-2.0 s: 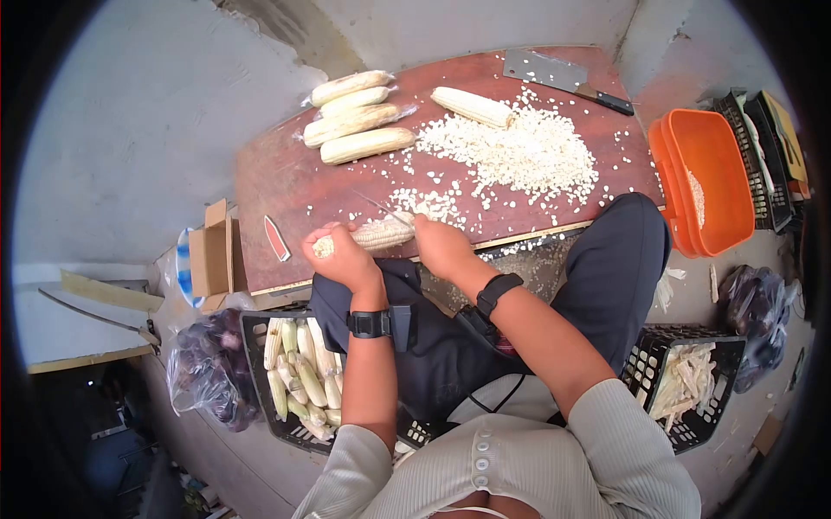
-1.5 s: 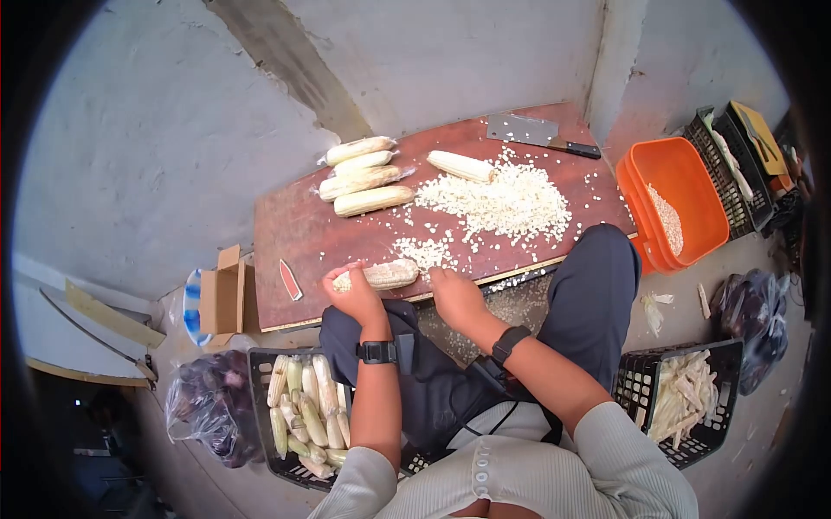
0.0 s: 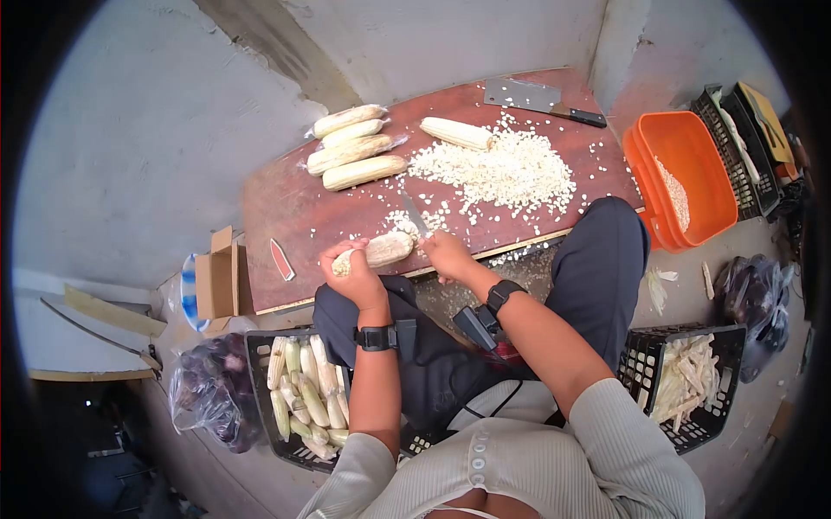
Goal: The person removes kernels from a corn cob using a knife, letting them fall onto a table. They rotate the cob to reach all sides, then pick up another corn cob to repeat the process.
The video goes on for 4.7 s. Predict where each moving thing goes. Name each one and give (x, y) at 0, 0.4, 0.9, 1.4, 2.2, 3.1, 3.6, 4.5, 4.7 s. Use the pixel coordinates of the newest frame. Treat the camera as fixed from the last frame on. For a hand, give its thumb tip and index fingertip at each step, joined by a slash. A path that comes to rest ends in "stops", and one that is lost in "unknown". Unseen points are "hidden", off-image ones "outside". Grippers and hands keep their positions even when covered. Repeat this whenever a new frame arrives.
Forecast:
husked white corn cob: (377, 252) (355, 262) (355, 252) (357, 245) (359, 258) (361, 253) (364, 248) (360, 258) (360, 254)
small pointed knife: (418, 221) (410, 256) (406, 255) (401, 244) (404, 241) (413, 255) (412, 246) (422, 262) (420, 256)
left hand: (358, 247)/(347, 248) (320, 246)/(318, 255) (321, 229)/(321, 236) (330, 227)/(322, 231) (327, 244)/(320, 248) (332, 232)/(323, 234) (336, 228)/(324, 229) (327, 236)/(319, 240) (330, 233)/(322, 233)
right hand: (420, 242)/(430, 251) (433, 272)/(439, 268) (438, 273)/(439, 267) (428, 260)/(432, 257) (419, 260)/(431, 260) (444, 272)/(445, 267) (431, 260)/(435, 257) (445, 278)/(451, 274) (447, 274)/(450, 269)

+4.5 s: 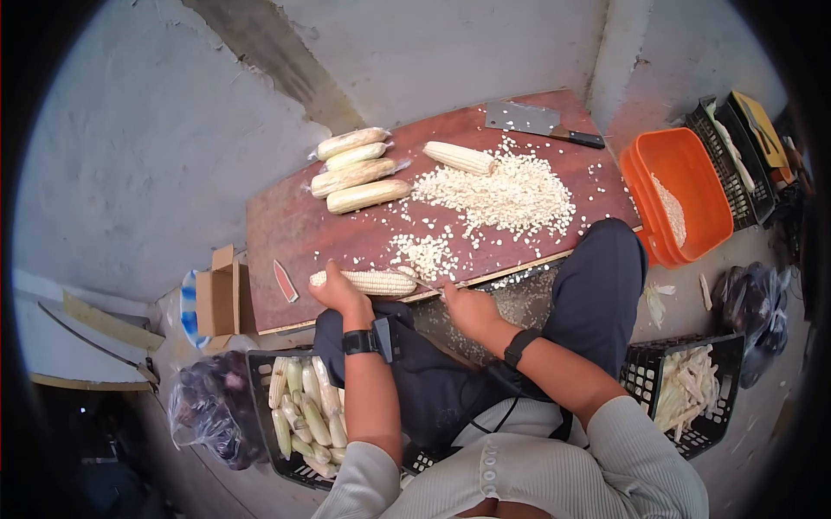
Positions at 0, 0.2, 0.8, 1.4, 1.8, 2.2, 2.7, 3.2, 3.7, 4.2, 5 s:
husked white corn cob: (365, 282) (365, 278) (367, 282) (333, 298) (331, 293) (340, 294) (348, 290) (371, 276) (364, 277) (362, 269) (369, 277)
small pointed knife: (426, 285) (424, 280) (412, 265) (398, 294) (425, 242) (416, 264) (399, 266) (413, 284) (414, 285) (404, 275) (419, 265)
left hand: (333, 260)/(324, 264) (336, 257)/(327, 257) (338, 268)/(324, 269) (295, 300)/(293, 305) (295, 293)/(290, 298) (309, 288)/(299, 291) (320, 283)/(310, 283) (354, 263)/(344, 261) (333, 259)/(331, 266) (334, 258)/(333, 262) (339, 262)/(338, 267)
right hand: (449, 301)/(454, 297) (451, 297)/(453, 292) (420, 288)/(429, 288) (415, 304)/(425, 300) (442, 261)/(454, 261) (437, 276)/(447, 273) (418, 276)/(427, 273) (431, 300)/(438, 295) (440, 304)/(443, 301) (427, 296)/(431, 292) (433, 284)/(443, 284)

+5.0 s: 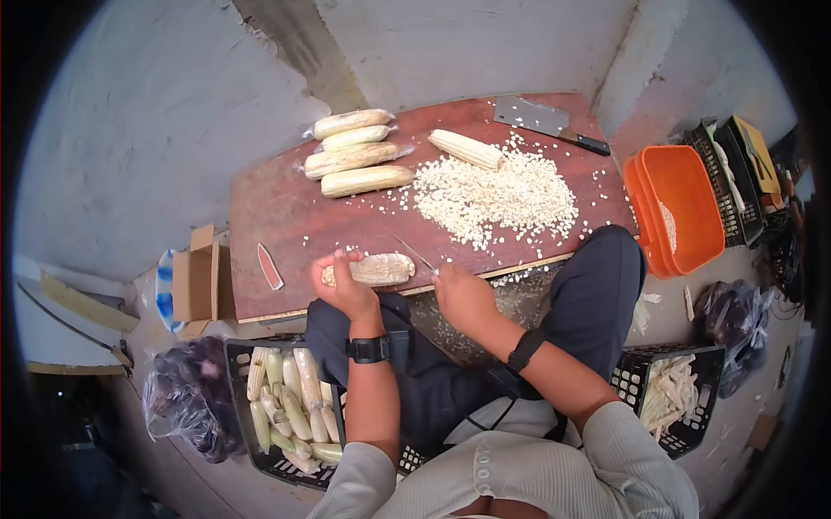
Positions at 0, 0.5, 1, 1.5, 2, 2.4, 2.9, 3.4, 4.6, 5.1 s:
left hand: (338, 252)/(336, 257) (350, 247)/(348, 252) (349, 245)/(347, 250) (332, 256)/(334, 258) (331, 254)/(332, 258) (335, 250)/(336, 254) (347, 244)/(347, 247) (359, 246)/(355, 250) (326, 252)/(329, 255) (344, 247)/(344, 247)
right hand: (436, 280)/(446, 281) (437, 295)/(440, 292) (423, 279)/(431, 278) (435, 275)/(447, 285) (443, 277)/(449, 288) (442, 272)/(452, 286) (427, 263)/(438, 274) (422, 264)/(428, 286) (436, 275)/(449, 289) (426, 262)/(435, 278)

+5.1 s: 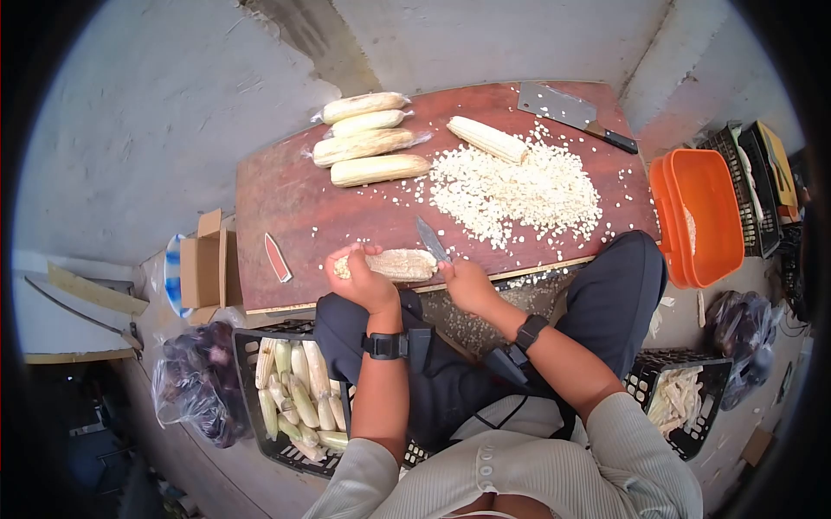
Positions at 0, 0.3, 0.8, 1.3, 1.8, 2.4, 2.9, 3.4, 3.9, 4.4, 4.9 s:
husked white corn cob: (387, 265) (386, 268) (388, 269) (388, 273) (378, 275) (377, 279) (387, 273) (375, 275) (375, 266) (386, 258) (385, 255)
small pointed knife: (435, 245) (440, 258) (436, 256) (434, 256) (424, 253) (427, 277) (433, 272) (457, 240) (440, 268) stops
left hand: (353, 248)/(354, 248) (349, 246)/(344, 248) (355, 250)/(353, 251) (356, 254)/(351, 255) (344, 265)/(340, 265) (343, 262)/(340, 265) (365, 257)/(361, 258) (327, 262)/(329, 267) (332, 239)/(335, 246) (367, 229)/(353, 235) (374, 233)/(351, 234)
right hand: (441, 261)/(450, 276) (445, 277)/(455, 293) (436, 274)/(448, 291) (436, 273)/(442, 296) (429, 255)/(431, 277) (449, 300)/(460, 299) (449, 293)/(458, 295) (457, 262)/(466, 269) (460, 294)/(465, 284) stops

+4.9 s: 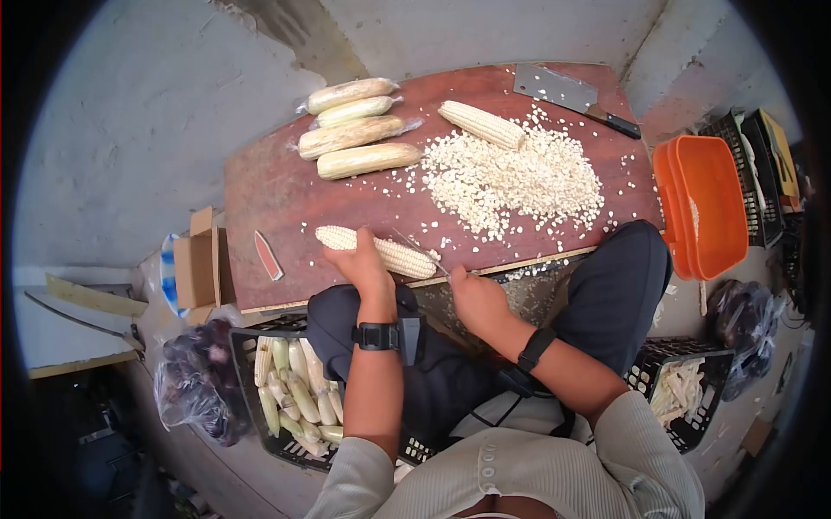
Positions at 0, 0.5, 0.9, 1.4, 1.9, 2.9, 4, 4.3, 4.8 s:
husked white corn cob: (377, 250) (379, 256) (370, 261) (368, 261) (368, 256) (369, 260) (359, 271) (365, 273) (372, 277)
small pointed knife: (431, 258) (441, 243) (444, 275) (436, 273) (419, 251) (435, 271) (449, 253) (427, 270) (424, 264)
left hand: (364, 228)/(340, 229) (363, 234)/(339, 230) (352, 240)/(332, 238) (352, 241)/(325, 242) (357, 238)/(330, 238) (342, 233)/(326, 235) (319, 254)/(317, 254) (335, 250)/(329, 251) (336, 260)/(342, 259)
right hand: (460, 285)/(462, 281) (445, 269)/(454, 279) (463, 299)/(471, 294) (463, 297)/(466, 293) (441, 272)/(445, 269) (456, 295)/(458, 290) (460, 278)/(470, 274) (441, 293)/(454, 291) (441, 291)/(444, 287)

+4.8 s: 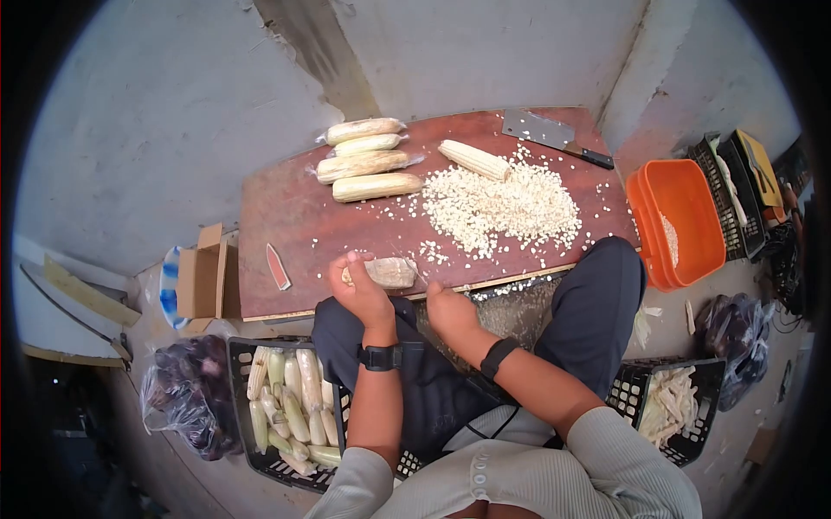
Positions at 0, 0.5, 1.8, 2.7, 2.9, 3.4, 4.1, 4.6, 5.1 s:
husked white corn cob: (380, 272) (372, 273) (402, 265) (406, 257) (404, 258) (409, 256) (406, 265) (410, 261) (407, 255)
small pointed knife: (422, 275) (417, 246) (409, 257) (426, 272) (427, 274) (409, 263) (419, 219) (417, 268) (397, 255)
left hand: (351, 255)/(356, 256) (318, 264)/(336, 263) (395, 267)/(386, 247) (392, 254)/(374, 247) (388, 257)/(373, 248) (392, 259)/(377, 249) stops
right hand: (437, 300)/(440, 296) (431, 273)/(435, 265) (431, 281)/(436, 269) (449, 299)/(462, 297) (450, 303)/(466, 303) (431, 291)/(448, 292) (431, 258)/(438, 263) (446, 294)/(458, 291) (425, 283)/(440, 283)

